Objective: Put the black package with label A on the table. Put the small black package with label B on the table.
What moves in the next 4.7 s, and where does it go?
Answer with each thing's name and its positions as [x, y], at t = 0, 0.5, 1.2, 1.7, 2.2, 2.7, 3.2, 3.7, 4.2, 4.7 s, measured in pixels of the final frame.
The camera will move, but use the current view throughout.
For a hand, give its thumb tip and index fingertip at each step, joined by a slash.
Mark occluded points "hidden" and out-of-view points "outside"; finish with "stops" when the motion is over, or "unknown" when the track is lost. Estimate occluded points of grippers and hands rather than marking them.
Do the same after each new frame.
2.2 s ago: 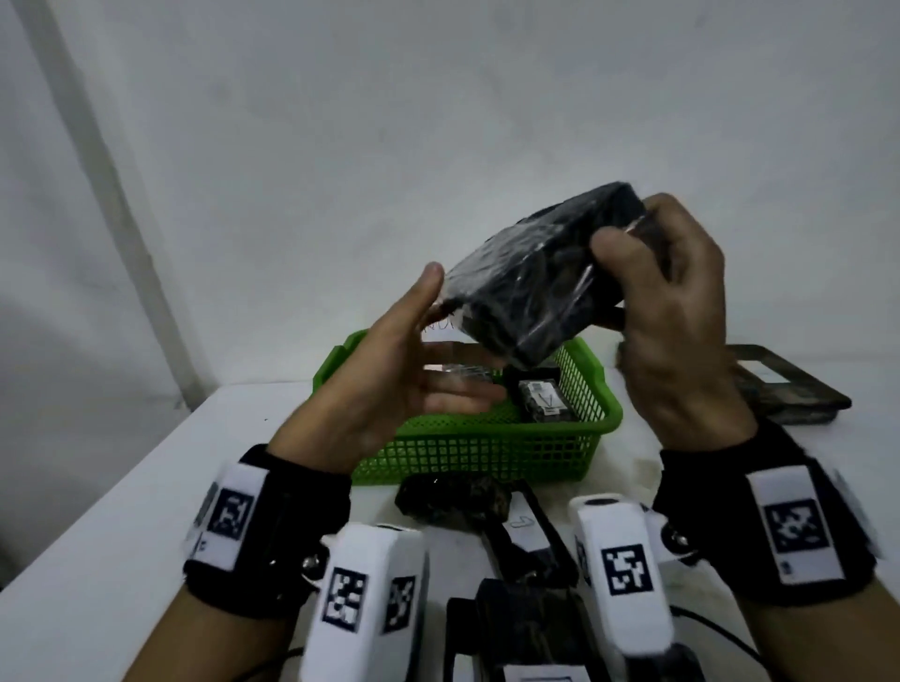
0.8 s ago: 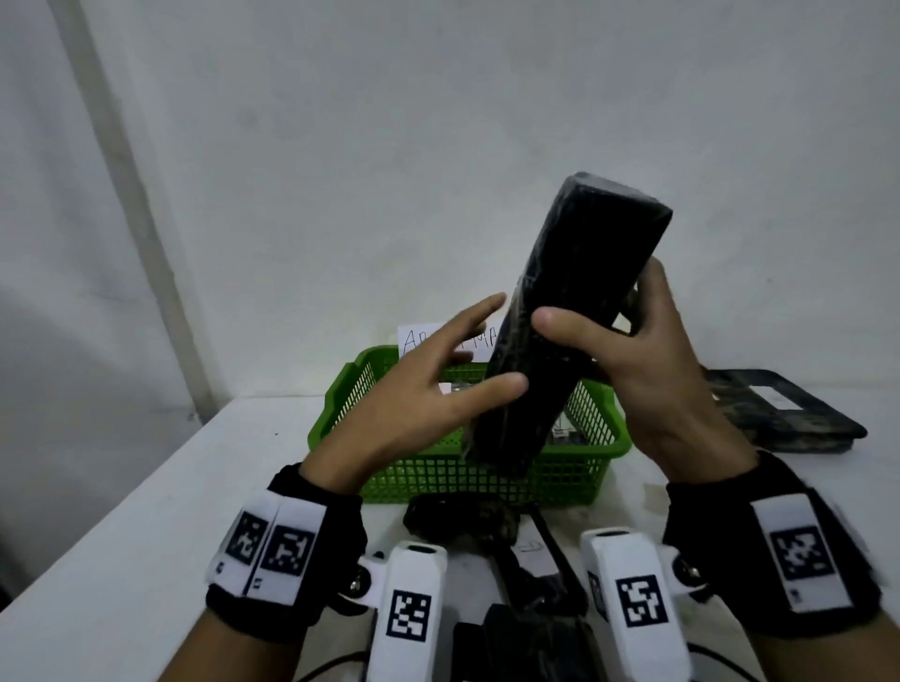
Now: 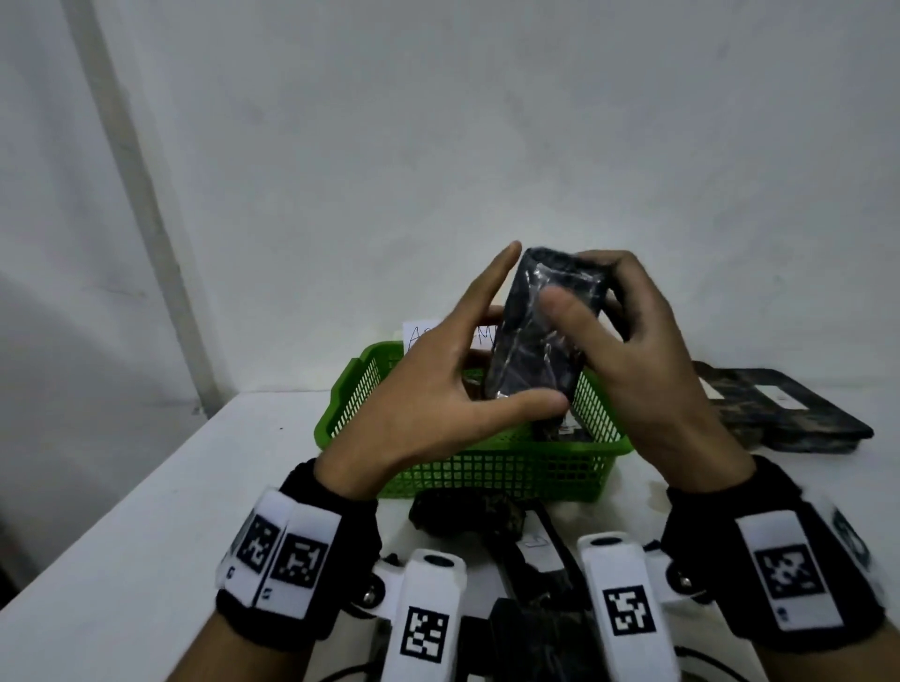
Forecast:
large black package with label A: [544, 330] [503, 306] [872, 360] [891, 476] [899, 465] [697, 478] stops
small black package with label B: [540, 551] [540, 551] hidden hidden hidden [544, 550] [471, 403] [400, 350] [398, 357] [400, 360]
small black package with cream A label: [465, 513] [465, 513] hidden hidden hidden [444, 548] [429, 552] stops
left hand: [571, 410]/[513, 234] [468, 335]/[444, 258] [689, 334]/[672, 298] [781, 507]/[736, 437] [772, 456]/[736, 411] [506, 524]/[489, 496] [457, 396]/[453, 357] [392, 329]/[388, 308] [383, 339]/[381, 321] [389, 343]/[385, 325]
right hand: [550, 286]/[554, 270] [586, 307]/[596, 295] [874, 403]/[880, 333] [878, 520]/[893, 457] [798, 448]/[803, 396] [522, 583]/[546, 526] [500, 383]/[497, 350] [464, 362]/[481, 348] [478, 368]/[482, 363] [486, 366]/[481, 363]

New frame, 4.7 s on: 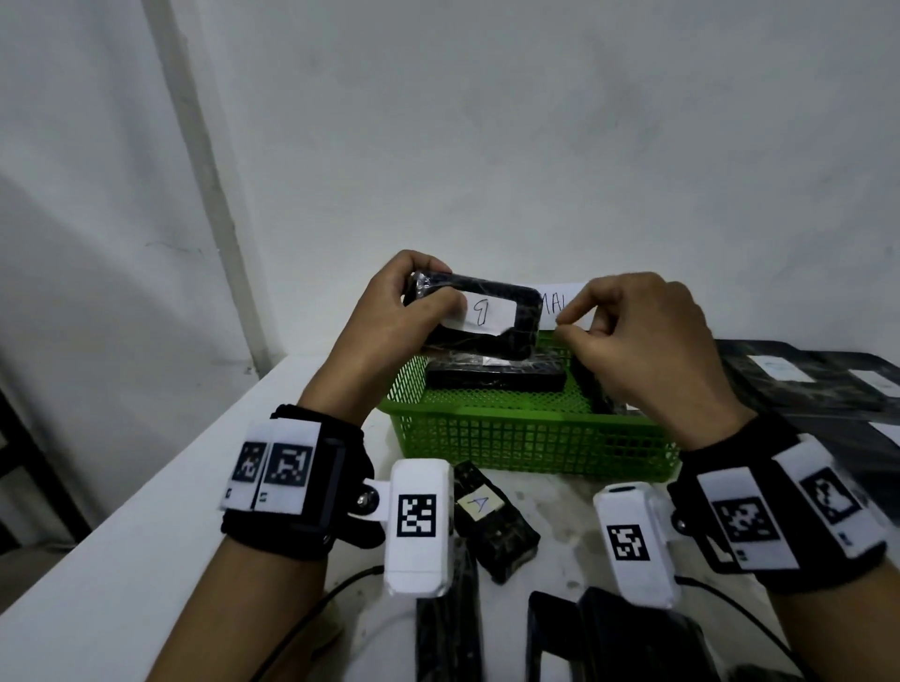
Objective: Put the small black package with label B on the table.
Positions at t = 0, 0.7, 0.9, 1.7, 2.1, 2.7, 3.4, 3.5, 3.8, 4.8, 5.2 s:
small black package with label B: [475, 315] [487, 317] [495, 320] [516, 320] [522, 313] [544, 307] [522, 294] [548, 294] [549, 293] [557, 290] [556, 300]
left hand: [457, 300]/[455, 280] [466, 301]/[464, 281] [475, 302]/[469, 286] [516, 310]/[496, 302] [506, 286]/[494, 269] [508, 288]/[493, 289] [540, 292]/[532, 262] [511, 274]/[528, 249] [515, 291]/[525, 296] [518, 326]/[519, 286] [540, 320]/[520, 279]
right hand: [562, 330]/[558, 325] [541, 303]/[542, 264] [520, 324]/[530, 297] [548, 321]/[571, 321] [547, 307]/[564, 265] [546, 314]/[565, 269] [542, 296]/[542, 285] [539, 310]/[545, 284] [537, 338]/[559, 253] [590, 252]/[594, 275] [571, 286]/[583, 267]

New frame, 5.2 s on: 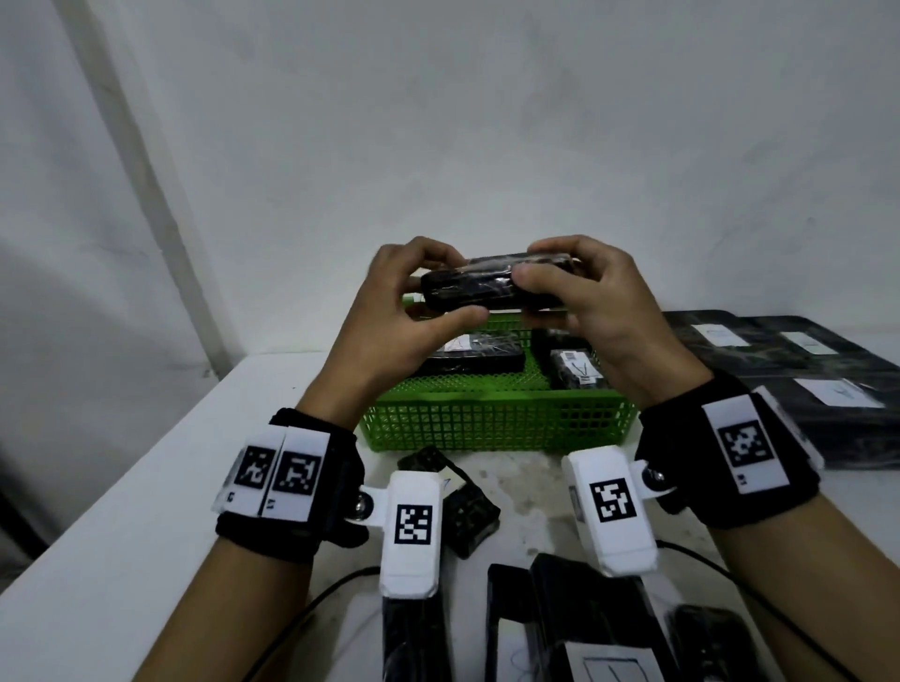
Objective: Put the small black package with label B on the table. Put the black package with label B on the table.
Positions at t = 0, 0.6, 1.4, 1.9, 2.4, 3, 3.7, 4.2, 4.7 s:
small black package with label B: [499, 283] [503, 295] [506, 274] [669, 289] [874, 481] [854, 508] [853, 492] hidden hidden
long black package with label B: [600, 629] [600, 629] [600, 629] [600, 629] [600, 629] [600, 629] [600, 629] [623, 681] [549, 288]
left hand: [485, 303]/[463, 265] [463, 304]/[444, 263] [447, 276]/[466, 249] [623, 330]/[614, 270] [809, 472]/[810, 438] [777, 420]/[765, 411] [734, 431]/[717, 443] [552, 425]/[541, 443] [431, 278]/[444, 256]
right hand: [513, 268]/[525, 250] [509, 297]/[517, 264] [521, 299]/[537, 232] [698, 331]/[683, 243] outside/[897, 454] [829, 530]/[791, 462] [772, 486]/[781, 460] [551, 557]/[543, 533] [603, 262]/[598, 236]

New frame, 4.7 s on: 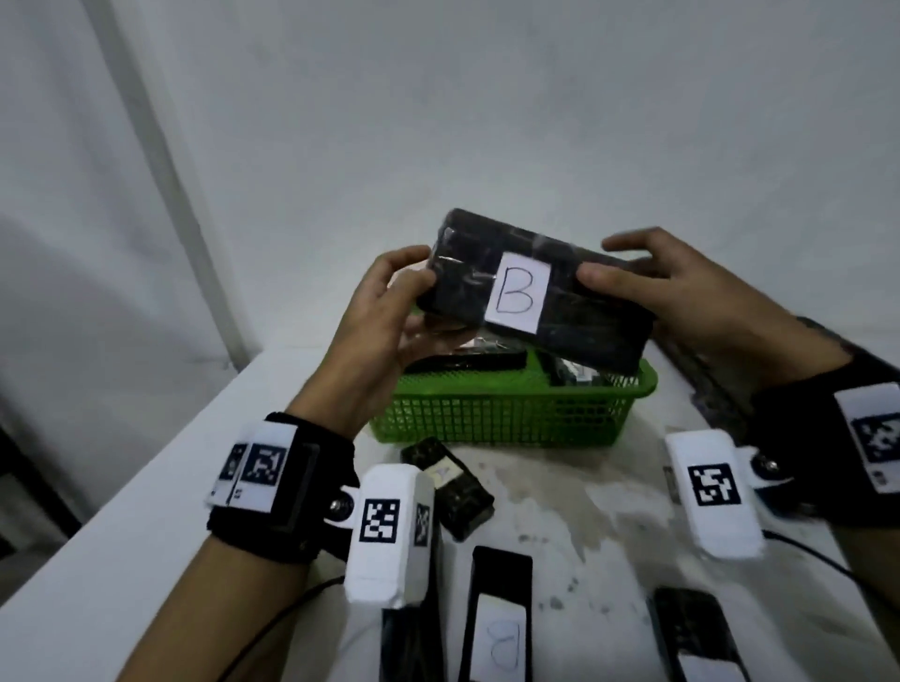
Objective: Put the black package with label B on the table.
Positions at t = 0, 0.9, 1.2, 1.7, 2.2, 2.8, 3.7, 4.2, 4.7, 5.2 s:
long black package with label B: [537, 291] [571, 260] [559, 269] [557, 288] [559, 279] [555, 277] [540, 269] [543, 294] [567, 257] [574, 224]
left hand: [429, 280]/[443, 259] [490, 236]/[510, 240] [472, 236]/[501, 253] [486, 265]/[485, 229] [500, 288]/[483, 249] [473, 263]/[478, 244] [501, 265]/[498, 233] [509, 244]/[532, 265] [555, 349]/[535, 259] [548, 331]/[524, 226]
right hand: [583, 268]/[588, 241] [595, 285]/[646, 213] [607, 239]/[620, 231] [624, 236]/[608, 263] [598, 282]/[614, 234] [592, 276]/[627, 246] [590, 265]/[636, 196] [553, 293]/[550, 244] [566, 267]/[578, 243] [618, 214]/[594, 188]

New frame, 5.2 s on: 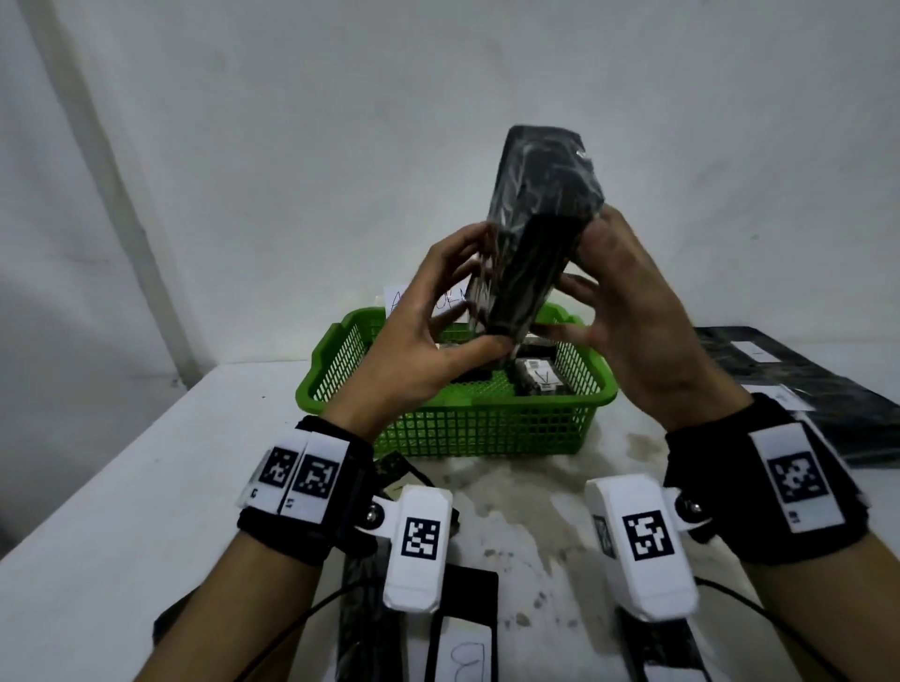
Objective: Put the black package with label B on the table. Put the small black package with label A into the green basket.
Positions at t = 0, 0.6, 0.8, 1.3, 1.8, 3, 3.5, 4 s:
small black package with label B: [848, 497] [848, 497] hidden hidden hidden [832, 491] stops
long black package with label B: [532, 232] [518, 282] [489, 298] [496, 310] [527, 307] outside outside outside
left hand: [510, 340]/[484, 235] [461, 279]/[471, 249] [440, 248]/[457, 262] [454, 259]/[438, 239] [499, 361]/[474, 246] [753, 511]/[798, 466] stops
right hand: [574, 221]/[552, 199] [512, 306]/[539, 235] [502, 356]/[510, 287] [511, 330]/[538, 261] [565, 371]/[540, 275] outside/[889, 452] outside outside/[842, 450]

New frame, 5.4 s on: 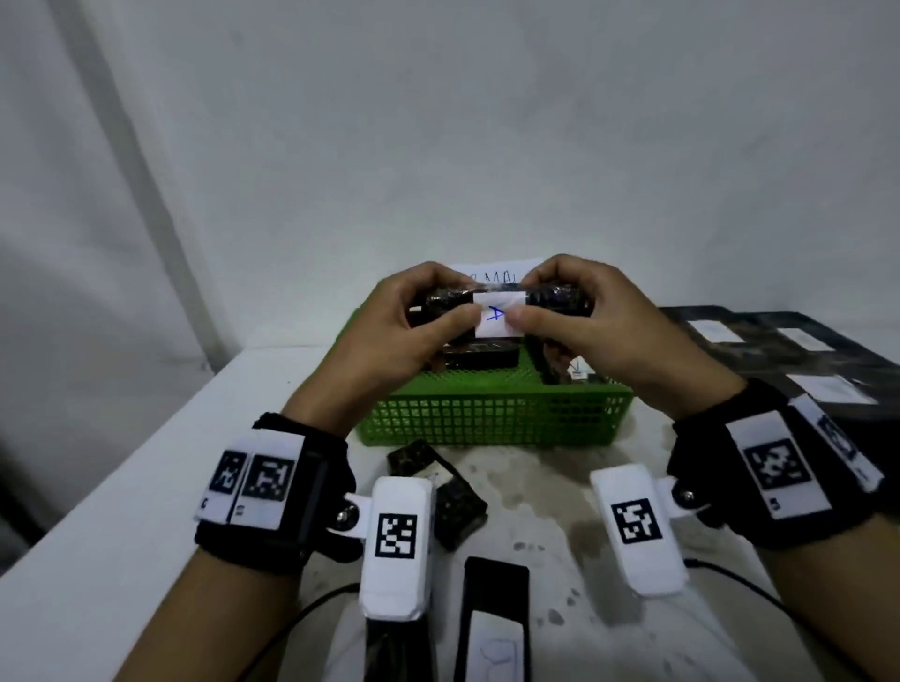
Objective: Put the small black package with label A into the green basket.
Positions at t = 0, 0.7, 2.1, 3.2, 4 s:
small black package with blue letter A label: [499, 309] [494, 286] [524, 286] [544, 269] [547, 245]
left hand: [474, 308]/[473, 298] [490, 284]/[482, 267] [506, 323]/[498, 280] [505, 282]/[503, 268] [511, 270]/[527, 221]
right hand: [505, 316]/[520, 302] [515, 274]/[518, 285] [519, 315]/[543, 271] [551, 249]/[581, 192] [585, 242]/[554, 228]

